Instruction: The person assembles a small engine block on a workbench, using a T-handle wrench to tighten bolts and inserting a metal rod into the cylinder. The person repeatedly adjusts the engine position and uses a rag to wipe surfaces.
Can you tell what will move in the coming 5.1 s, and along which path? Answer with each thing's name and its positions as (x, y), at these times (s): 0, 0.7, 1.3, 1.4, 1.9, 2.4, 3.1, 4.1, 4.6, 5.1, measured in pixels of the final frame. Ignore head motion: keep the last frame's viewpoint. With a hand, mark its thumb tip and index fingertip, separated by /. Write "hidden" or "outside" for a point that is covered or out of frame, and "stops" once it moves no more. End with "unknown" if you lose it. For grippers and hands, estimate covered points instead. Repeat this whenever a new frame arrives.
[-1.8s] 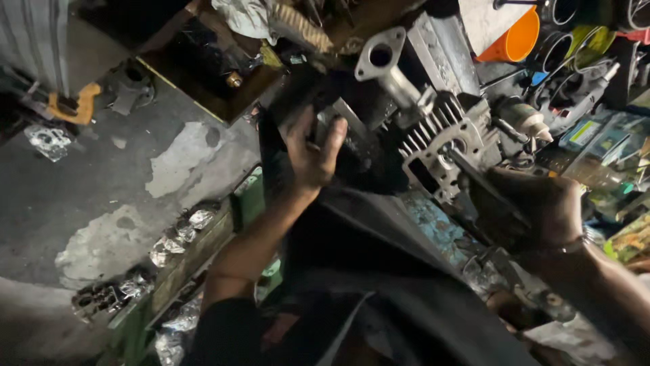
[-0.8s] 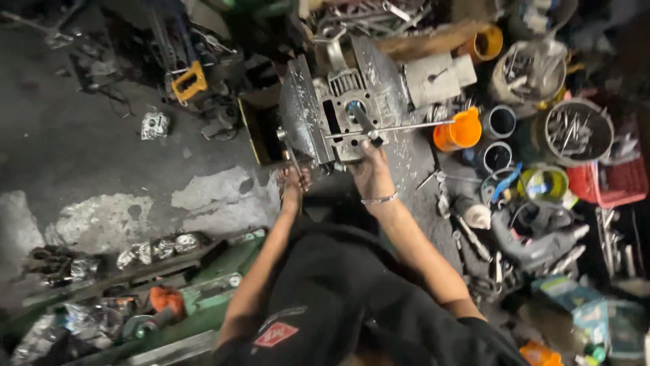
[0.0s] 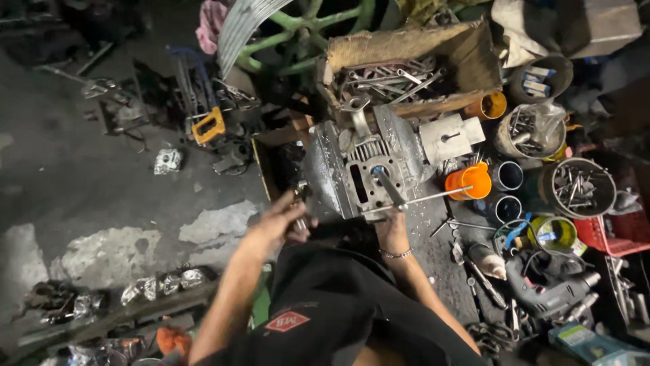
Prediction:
steel T-handle wrench: (397, 201) (397, 201) (397, 201) (397, 201) (397, 201) (397, 201) (397, 201) (397, 201) (380, 200) (356, 229)
steel vise handle: (301, 205) (289, 205) (303, 180) (304, 181) (297, 144) (310, 200) (292, 199) (281, 170) hidden hidden
left hand: (301, 202)/(299, 185) (322, 223)/(323, 230) (296, 166)/(310, 174) (294, 161)/(311, 168) (289, 95)/(290, 107) (347, 244)/(346, 236) (300, 201)/(311, 201) (278, 138)/(285, 143) (330, 201)/(330, 192) (376, 177)/(390, 138)
right hand: (390, 206)/(388, 200) (388, 200)/(383, 192) (394, 198)/(392, 187) (390, 201)/(391, 182) (392, 198)/(389, 178) (389, 207)/(382, 208) (354, 228)/(349, 225) (452, 238)/(452, 201) (381, 197)/(381, 161) (360, 224)/(366, 210)

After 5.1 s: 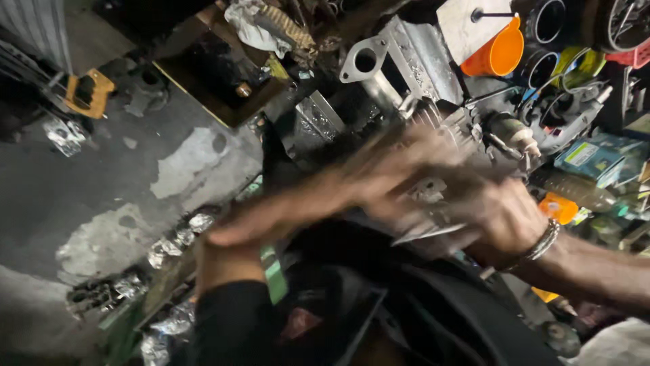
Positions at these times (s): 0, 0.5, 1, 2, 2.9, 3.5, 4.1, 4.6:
steel T-handle wrench: (452, 226) (501, 214) (442, 193) (481, 211) (509, 237) (470, 250) (510, 232) (455, 205)
left hand: (496, 190)/(523, 131) (536, 189)/(456, 176) (409, 254)/(398, 185) (407, 248)/(397, 235) (538, 210)/(473, 189) (447, 300)/(453, 243) (560, 190)/(496, 151) (413, 288)/(401, 226)
right hand: (454, 217)/(452, 190) (579, 220)/(589, 192) (431, 206)/(449, 150) (494, 208)/(491, 168) (572, 225)/(594, 192) (468, 235)/(478, 185) (557, 237)/(550, 203) (467, 210)/(460, 163)

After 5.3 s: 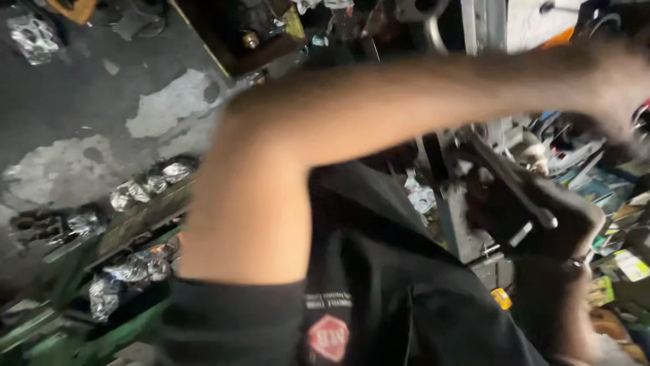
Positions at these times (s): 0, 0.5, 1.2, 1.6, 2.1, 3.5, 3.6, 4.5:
finned aluminium cylinder head: (479, 121) (464, 136) (518, 124) (490, 121) (466, 106) (444, 84) (439, 72) (459, 53)
steel T-handle wrench: (530, 203) (567, 209) stops
steel vise handle: hidden (292, 108) (333, 109) (355, 175) (304, 83) (323, 157) (316, 139) (311, 96)
left hand: (645, 122)/(636, 98) (298, 106)/(292, 65) (360, 129)/(365, 132) (391, 188)/(344, 120) (313, 53)/(319, 45) (396, 266)/(378, 246) (401, 228)/(391, 215) (302, 96)/(284, 50)
right hand: (541, 189)/(507, 185) (470, 165)/(464, 176) (513, 147)/(482, 122) (497, 146)/(467, 127) (464, 132)/(448, 125) (444, 125)/(432, 131) (436, 120)/(418, 119) (298, 103)/(298, 98)

